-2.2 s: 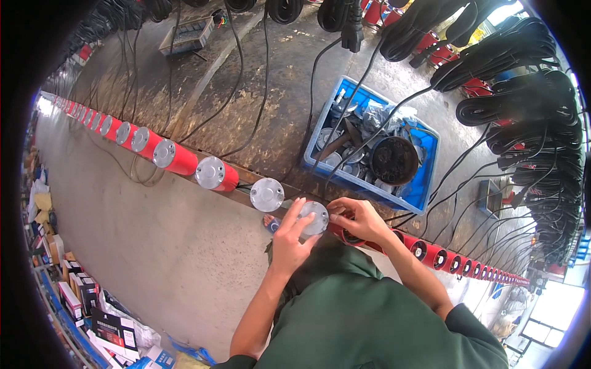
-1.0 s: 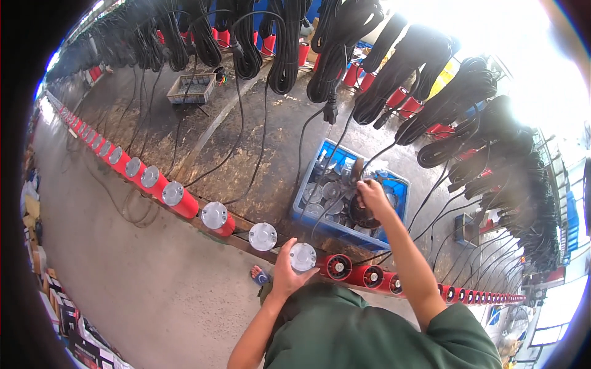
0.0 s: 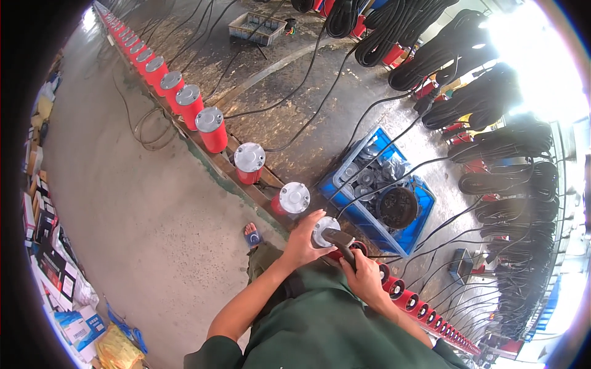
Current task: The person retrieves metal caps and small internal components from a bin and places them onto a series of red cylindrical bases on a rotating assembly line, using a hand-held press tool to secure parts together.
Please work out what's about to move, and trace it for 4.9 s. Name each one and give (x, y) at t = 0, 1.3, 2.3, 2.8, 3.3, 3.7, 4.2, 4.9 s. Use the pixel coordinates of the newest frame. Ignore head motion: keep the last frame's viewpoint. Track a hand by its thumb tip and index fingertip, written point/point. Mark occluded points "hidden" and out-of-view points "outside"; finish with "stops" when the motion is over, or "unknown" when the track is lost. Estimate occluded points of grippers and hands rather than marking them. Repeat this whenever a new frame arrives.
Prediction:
hammer with wooden handle: (343, 244) (347, 243) (352, 246) (344, 243) (357, 238) (355, 241) (363, 244) (345, 242)
right hand: (340, 262)/(347, 257) (342, 259)/(348, 255) (347, 260)/(353, 257) (343, 261)/(349, 257) (351, 258)/(355, 256) (349, 260)/(354, 255) (353, 257)/(360, 253) (343, 260)/(349, 257)

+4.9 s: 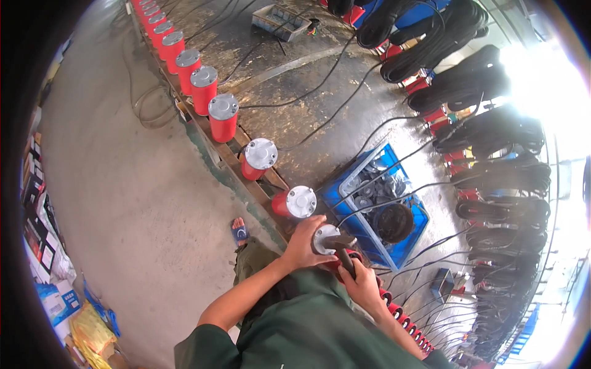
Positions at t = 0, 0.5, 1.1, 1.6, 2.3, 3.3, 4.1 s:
hammer with wooden handle: (343, 251) (349, 253) (344, 252) (378, 255) (476, 243) stops
dark-handled pliers: hidden hidden hidden hidden (405, 212) (417, 232) (358, 252)
round silver metal cap: (326, 240) (328, 240) (329, 241) (318, 238) (298, 224) (326, 240) (331, 244)
left hand: (334, 256)/(325, 217) (336, 256)/(328, 221) (336, 256)/(330, 222) (326, 253)/(326, 222) (317, 234)/(310, 214) (332, 257)/(329, 220) (335, 259)/(336, 228)
right hand: (340, 268)/(346, 266) (349, 273)/(352, 268) (340, 269)/(345, 265) (330, 269)/(338, 266) (394, 223)/(408, 208) (414, 241)/(420, 221) (383, 266)/(367, 245)

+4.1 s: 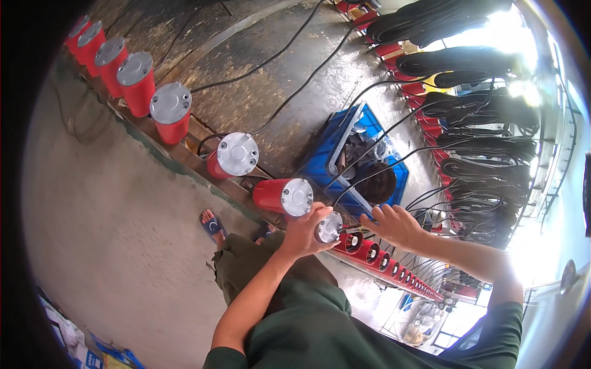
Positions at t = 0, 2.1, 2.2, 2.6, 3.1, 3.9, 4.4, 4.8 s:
dark-handled pliers: (356, 226) (352, 215) (352, 232) (355, 230) (342, 231) (382, 163) stops
round silver metal cap: (329, 227) (332, 224) (333, 227) (332, 225) (330, 226) (349, 231) stops
left hand: (335, 240)/(331, 210) (340, 236)/(335, 207) (342, 238)/(336, 208) (341, 236)/(336, 208) (336, 235)/(332, 207) (354, 186)/(354, 180) (324, 164)/(322, 161) (339, 167)/(339, 158)
right hand: (382, 234)/(365, 219) (368, 258)/(364, 251) (361, 261)/(358, 260) (371, 246)/(369, 235) (339, 242)/(341, 244) (386, 176)/(398, 169) (356, 169)/(353, 169) (373, 170)/(373, 170)

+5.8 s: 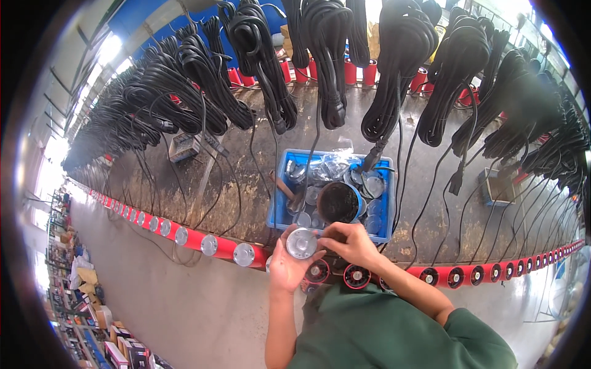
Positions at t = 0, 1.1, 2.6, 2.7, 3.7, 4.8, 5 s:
round silver metal cap: (301, 244) (302, 250) (278, 289) (278, 289) (296, 290) (318, 271) (317, 271)
left hand: (277, 239)/(295, 225) (307, 261)/(288, 234) (272, 290)/(268, 274) (273, 290)/(269, 274) (286, 287)/(287, 274) (329, 285)/(303, 257) (329, 284)/(304, 258)
right hand: (325, 240)/(326, 236) (321, 251)/(328, 247) (321, 277)/(317, 268) (321, 277)/(317, 267) (315, 287)/(312, 269) (328, 271)/(331, 262) (334, 267)/(335, 257)

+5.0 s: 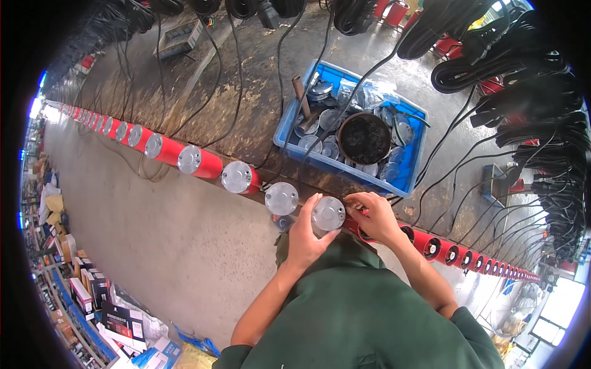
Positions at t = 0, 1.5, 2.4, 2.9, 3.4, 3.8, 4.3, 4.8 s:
dark-handled pliers: (403, 118) (403, 118) (403, 118) (403, 118) (403, 118) (403, 118) (408, 124) (380, 202)
round silver metal cap: (328, 213) (328, 211) (339, 221) (336, 224) (336, 230) (334, 217) (323, 211) (335, 211)
left hand: (337, 231)/(316, 194) (335, 228)/(329, 205) (347, 228)/(334, 200) (345, 231)/(335, 202) (351, 239)/(333, 208) (334, 227)/(320, 196) (329, 225)/(307, 205) (349, 223)/(328, 189)
right hand: (346, 212)/(348, 200) (335, 198)/(337, 188) (329, 194)/(323, 192) (330, 196)/(323, 195) (329, 201)/(324, 197) (337, 178)/(332, 172) (405, 136)/(413, 124) (407, 213)/(381, 193)

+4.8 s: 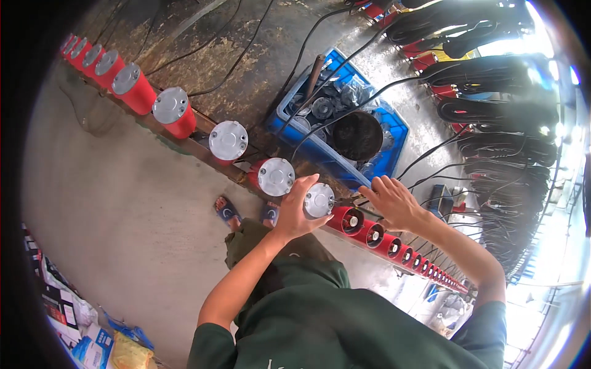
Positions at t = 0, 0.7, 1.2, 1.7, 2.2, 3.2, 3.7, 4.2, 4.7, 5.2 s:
dark-handled pliers: (362, 198) (354, 197) (353, 200) (345, 223) (346, 191) (333, 217) (339, 187) (338, 210) (334, 212) (362, 199)
left hand: (329, 215)/(317, 177) (332, 214)/(323, 183) (331, 215)/(322, 184) (331, 215)/(323, 184) (332, 214)/(323, 183) (335, 214)/(326, 182) (337, 215)/(328, 181) (336, 213)/(327, 181) (336, 214)/(327, 181) (329, 212)/(320, 182)
right hand: (384, 213)/(365, 191) (382, 194)/(363, 184) (377, 237)/(376, 230) (367, 256)/(359, 249) (381, 196)/(361, 179) (350, 232)/(351, 227) (373, 181)/(357, 167) (370, 226)/(372, 223) (353, 238)/(355, 232) (369, 213)/(380, 199)

